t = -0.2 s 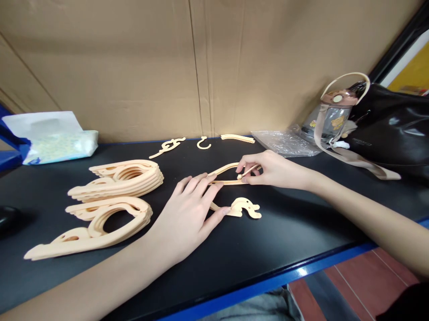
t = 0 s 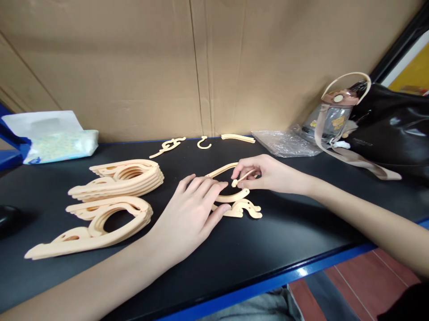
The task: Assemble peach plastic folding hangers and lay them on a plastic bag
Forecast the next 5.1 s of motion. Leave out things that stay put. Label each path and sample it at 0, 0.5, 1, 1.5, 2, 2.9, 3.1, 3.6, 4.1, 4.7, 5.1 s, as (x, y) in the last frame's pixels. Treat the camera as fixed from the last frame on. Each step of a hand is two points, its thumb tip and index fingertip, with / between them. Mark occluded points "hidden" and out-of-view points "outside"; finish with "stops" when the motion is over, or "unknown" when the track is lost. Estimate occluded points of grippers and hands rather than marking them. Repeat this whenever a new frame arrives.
peach plastic hanger hook: (246, 175) (246, 176) (242, 178) (241, 182) (240, 182) (239, 180) (238, 180) (238, 181) (230, 179) (246, 178) (241, 179)
peach curved hanger arm: (229, 198) (229, 216) (213, 210) (210, 201) (209, 197) (205, 197) (205, 196) (205, 196) (199, 199) (197, 194) (199, 194)
peach notched hanger end piece: (242, 204) (244, 214) (241, 228) stops
peach notched hanger end piece: (237, 211) (243, 230) (246, 238) stops
left hand: (226, 205)/(227, 189) (235, 221)/(235, 216) (223, 209)/(223, 212) (223, 200)/(223, 199) (221, 198)/(222, 202) (218, 197)/(226, 190) (217, 197)/(225, 189) (217, 197)/(226, 190) (219, 205)/(226, 206) (215, 193)/(220, 186) (216, 192)/(223, 186)
right hand: (238, 187)/(235, 183) (233, 190)/(237, 189) (234, 190)/(232, 187) (241, 202)/(233, 191) (241, 199)/(236, 191) (237, 195)/(230, 186) (237, 194)/(232, 185) (236, 197)/(231, 187) (235, 206)/(231, 199) (230, 193)/(230, 187) (231, 194)/(229, 185)

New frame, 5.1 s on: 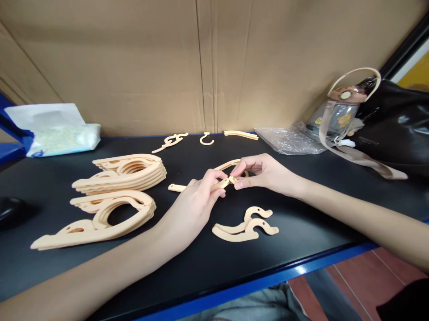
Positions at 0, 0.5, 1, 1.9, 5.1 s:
peach plastic hanger hook: (245, 175) (237, 173) (223, 211) (236, 177) (236, 176)
right hand: (235, 190)/(232, 181) (235, 185)/(233, 177) (230, 220)/(225, 213) (235, 188)/(229, 178) (228, 185)/(228, 179)

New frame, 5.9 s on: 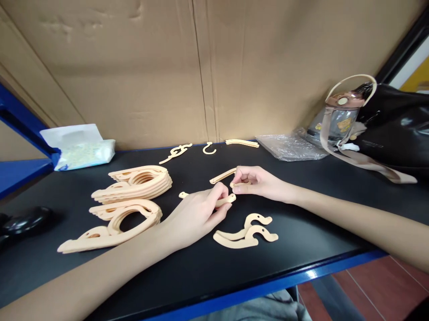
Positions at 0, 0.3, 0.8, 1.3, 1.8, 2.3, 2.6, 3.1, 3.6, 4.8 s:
peach plastic hanger hook: (238, 183) (240, 186) (237, 183) (237, 181) (237, 185) (238, 191) (239, 194) (255, 193) (239, 164) (211, 166)
peach curved hanger arm: (211, 202) (210, 198) (209, 194) (211, 191) (210, 192) (209, 193) (211, 197) (208, 195) (219, 202) (200, 221)
peach curved hanger arm: (227, 173) (227, 173) (227, 173) (227, 173) (227, 173) (227, 173) (227, 173) (227, 173) (227, 173) (261, 182)
left hand: (227, 204)/(224, 205) (228, 200)/(230, 194) (227, 194)/(229, 192) (226, 190)/(226, 191) (225, 192)/(228, 192) (227, 195)/(231, 195) (229, 198)/(230, 192) (232, 206)/(234, 206) (235, 200)/(233, 195) (222, 184)/(225, 185)
right hand: (233, 191)/(234, 189) (235, 199)/(236, 193) (235, 191)/(236, 188) (236, 188)/(235, 185) (235, 196)/(233, 189) (233, 199)/(232, 194) (235, 199)/(242, 195) (240, 211)/(230, 192) (238, 200)/(237, 195) (254, 163)/(257, 161)

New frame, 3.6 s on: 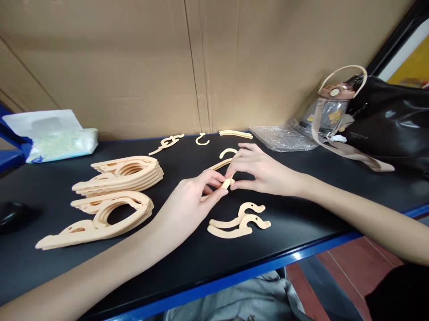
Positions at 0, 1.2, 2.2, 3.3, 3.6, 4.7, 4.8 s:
peach plastic hanger hook: (232, 153) (203, 155) (210, 160) (223, 163) (222, 162) (232, 142) (234, 141)
peach curved hanger arm: (212, 193) (192, 212) (190, 217) (191, 225) (191, 226) (219, 173) (220, 176)
peach curved hanger arm: (222, 163) (254, 173) (242, 178) (243, 181) (243, 182) (254, 158) (255, 160)
left hand: (228, 190)/(227, 185) (215, 174)/(218, 175) (217, 175)/(222, 176) (225, 189)/(233, 188) (225, 191)/(233, 188) (206, 181)/(213, 175) (207, 184)/(214, 180)
right hand: (231, 189)/(230, 185) (248, 154)/(250, 152) (230, 189)/(235, 185) (234, 200)/(236, 194) (233, 201)/(235, 195) (242, 160)/(249, 162) (242, 161)/(251, 163)

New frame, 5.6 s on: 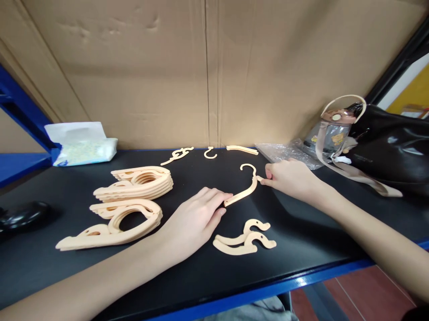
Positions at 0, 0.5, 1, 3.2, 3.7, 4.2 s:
peach curved hanger arm: (269, 182) (282, 184) stops
peach notched hanger end piece: (243, 235) (243, 235) (231, 220) (222, 217) (223, 212) (216, 202)
left hand: (223, 208)/(233, 200) (234, 232)/(237, 229) (226, 222)/(222, 228) (228, 215)/(215, 226) (226, 210)/(215, 221) (220, 201)/(208, 213)
right hand: (261, 178)/(272, 179) (264, 226)/(262, 220) (260, 215)/(263, 220) unknown

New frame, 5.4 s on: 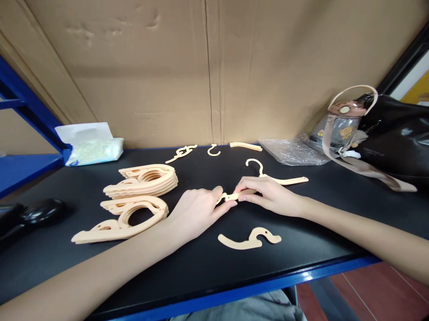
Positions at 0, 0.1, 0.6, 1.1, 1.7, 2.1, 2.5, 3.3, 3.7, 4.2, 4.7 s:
peach plastic hanger hook: (259, 164) (260, 164) (266, 162) (263, 167) (257, 166) (247, 166) (244, 169) (236, 181) (225, 181) (219, 180) (220, 182)
peach curved hanger arm: (248, 192) (248, 192) (251, 193) (251, 195) (247, 195) (241, 192) (233, 203) (221, 176) (207, 175) stops
peach curved hanger arm: (286, 182) (286, 182) (282, 179) (281, 179) (283, 175) (269, 176) (263, 185) (242, 199) (236, 200) stops
peach notched hanger end piece: (221, 199) (221, 199) (223, 200) (223, 202) (211, 205) (218, 187) (229, 197) (227, 173) (212, 174) stops
peach notched hanger end piece: (253, 242) (253, 242) (253, 242) (253, 242) (253, 242) (253, 242) (253, 242) (253, 242) (252, 241) (266, 216) (270, 217)
left hand: (232, 202)/(215, 204) (233, 202)/(215, 205) (231, 203)/(215, 206) (230, 206)/(214, 209) (223, 205)/(224, 209) (211, 190)/(227, 198) (226, 192)/(235, 186) (215, 192)/(219, 182) (227, 198)/(229, 197) (215, 192)/(222, 190) (219, 190)/(210, 201)
right hand: (240, 198)/(237, 199) (240, 199)/(237, 199) (239, 201)/(238, 201) (239, 203)/(237, 203) (250, 203)/(246, 193) (256, 187)/(252, 178) (249, 187)/(251, 185) (247, 204)/(232, 203) (253, 234)/(249, 218) (261, 205)/(270, 223) (254, 208)/(270, 202)

